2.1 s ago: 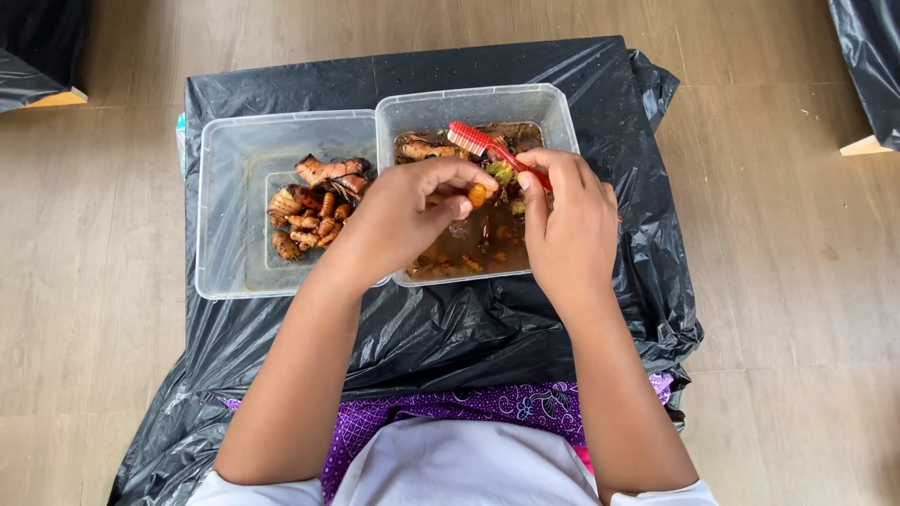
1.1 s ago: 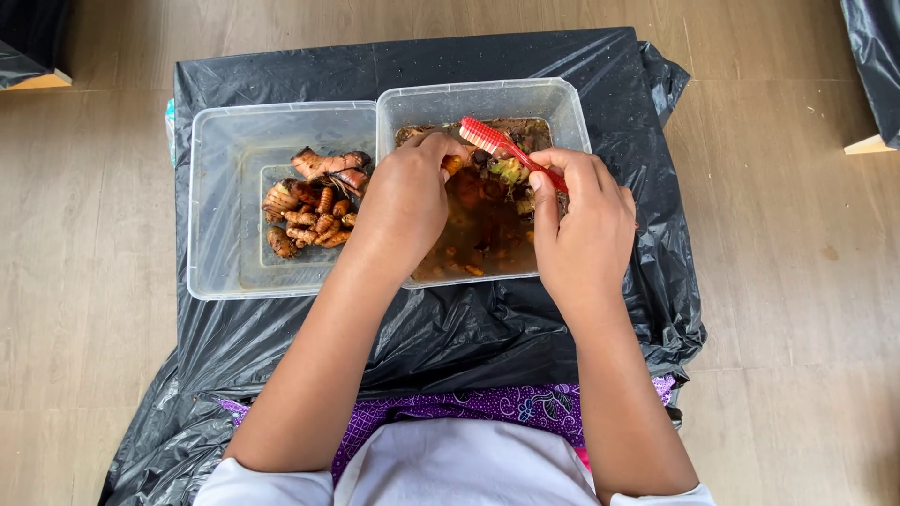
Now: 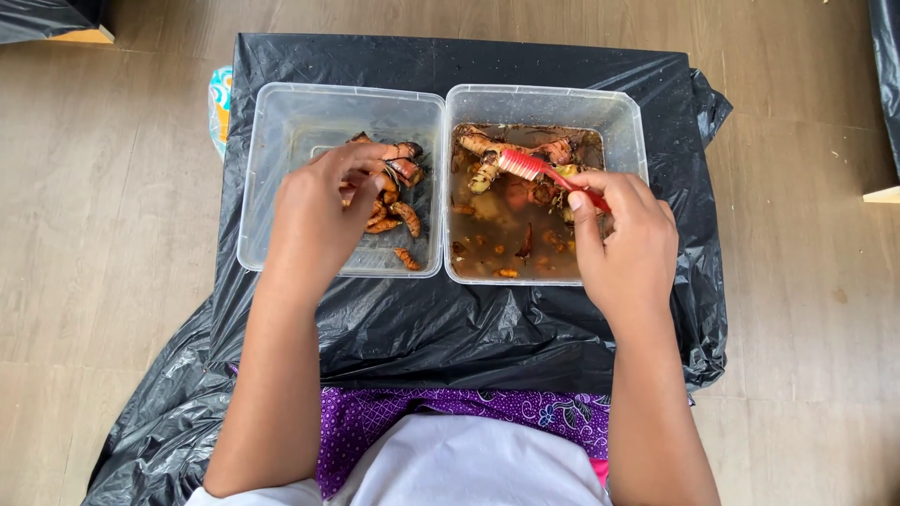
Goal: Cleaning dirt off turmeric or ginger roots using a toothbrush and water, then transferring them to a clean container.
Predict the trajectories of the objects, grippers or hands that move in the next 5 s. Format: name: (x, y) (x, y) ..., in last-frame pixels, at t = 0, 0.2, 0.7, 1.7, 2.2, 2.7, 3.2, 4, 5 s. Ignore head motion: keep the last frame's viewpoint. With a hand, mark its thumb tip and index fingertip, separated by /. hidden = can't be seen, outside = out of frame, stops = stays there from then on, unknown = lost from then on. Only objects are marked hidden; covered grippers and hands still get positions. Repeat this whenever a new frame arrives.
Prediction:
red toothbrush: (557, 179) (585, 152) (623, 152) (599, 160) (607, 158) (605, 161) (597, 178) (592, 199) (595, 174)
stubby ridged turmeric root piece: hidden hidden hidden hidden hidden hidden (561, 191) (551, 198) (537, 174)
left hand: (373, 184)/(381, 152) (456, 200)/(479, 177) (557, 242)/(546, 244) (590, 253)/(575, 257) (538, 244)/(541, 234) (498, 230)/(515, 233) (549, 206)/(557, 169) (540, 212)/(549, 182) (525, 167)/(540, 145)
right hand: (573, 194)/(570, 182) (608, 185)/(598, 162) (638, 185)/(633, 149) (617, 187)/(604, 158) (623, 184)/(613, 156) (619, 188)/(611, 157) (588, 198)/(589, 161) (579, 194)/(583, 184) (603, 182)/(595, 172)

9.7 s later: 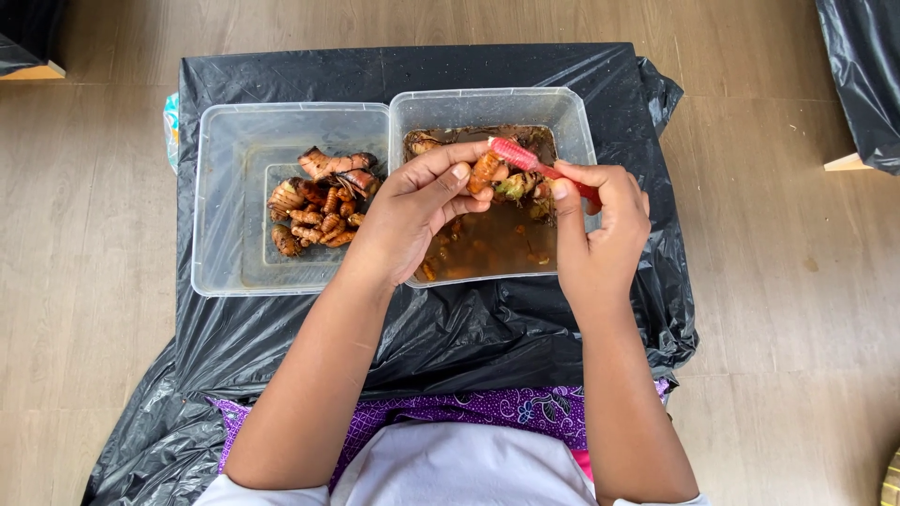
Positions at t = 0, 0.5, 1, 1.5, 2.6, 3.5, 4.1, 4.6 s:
red toothbrush: (546, 170) (537, 179) (520, 194) (528, 182) (519, 187) (536, 176) (514, 199) (510, 204)
right hand: (559, 177)/(557, 171) (547, 184)/(546, 180) (527, 194)/(531, 188) (537, 187)/(537, 181) (530, 187)/(531, 183) (545, 184)/(544, 177) (523, 197)/(524, 190) (519, 203)/(521, 198)

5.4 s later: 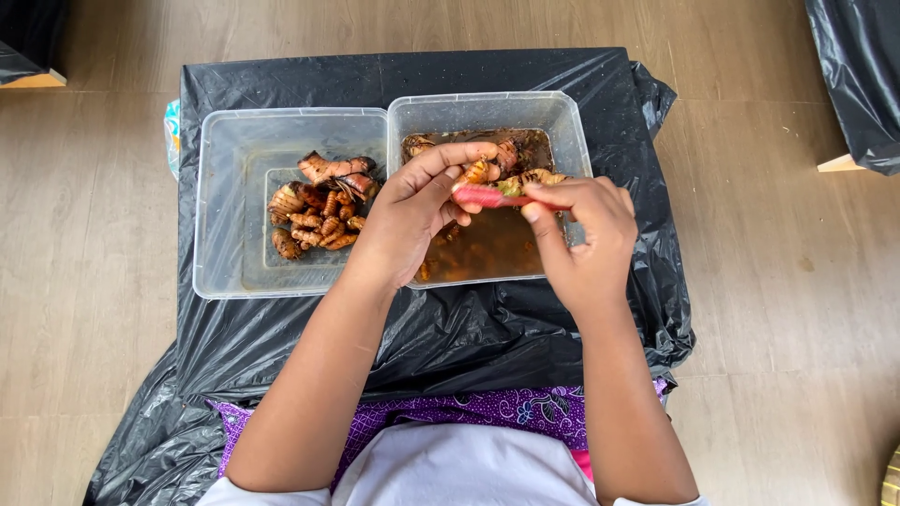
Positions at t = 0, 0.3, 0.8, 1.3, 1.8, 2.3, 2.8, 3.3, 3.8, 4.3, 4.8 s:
red toothbrush: (513, 201) (533, 180) (519, 199) (534, 178) (527, 188) (524, 184) (528, 180) (531, 180) (524, 188) stops
left hand: (455, 170)/(488, 144) (451, 174)/(485, 151) (454, 171)/(490, 153) (450, 178)/(483, 160) (455, 171)/(484, 151) (453, 175)/(482, 154) (463, 169)/(483, 133) (469, 173)/(487, 142) (457, 170)/(470, 141) (466, 177)/(490, 144) (467, 184)/(493, 145)
right hand: (525, 199)/(527, 192) (542, 185)/(545, 180) (524, 198)/(528, 190) (542, 185)/(543, 177) (536, 191)/(541, 182) (534, 188)/(535, 182) (537, 184)/(538, 178) (540, 184)/(541, 178) (532, 190)/(533, 184) stops

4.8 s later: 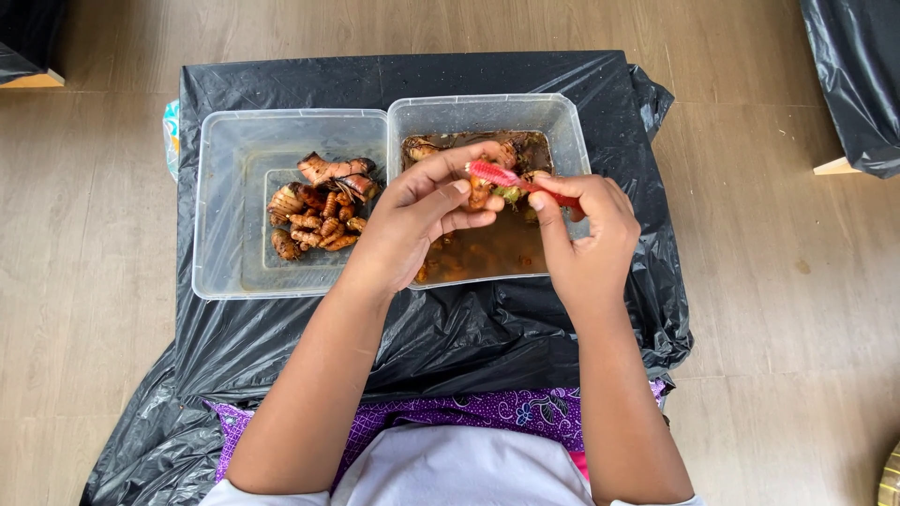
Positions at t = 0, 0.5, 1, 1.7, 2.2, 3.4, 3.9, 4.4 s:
red toothbrush: (526, 184) (531, 178) (529, 178) (540, 170) (535, 175) (540, 166) (524, 161) (525, 170)
stubby ridged turmeric root piece: (480, 188) (481, 190) (474, 179) (473, 166) (479, 170) (476, 166) (471, 158) (475, 149)
left hand: (467, 183)/(493, 144) (466, 190)/(491, 150) (470, 191)/(490, 137) (471, 185)/(475, 135) (473, 179)/(478, 150) (476, 184)/(454, 125) (463, 165)/(465, 143) (454, 168)/(467, 138)
right hand: (532, 189)/(536, 183) (537, 184)/(541, 179) (534, 182)/(538, 177) (549, 178)/(549, 171) (542, 183)/(544, 177) (547, 177)/(550, 172) (534, 167)/(535, 159) (534, 172)/(535, 163)

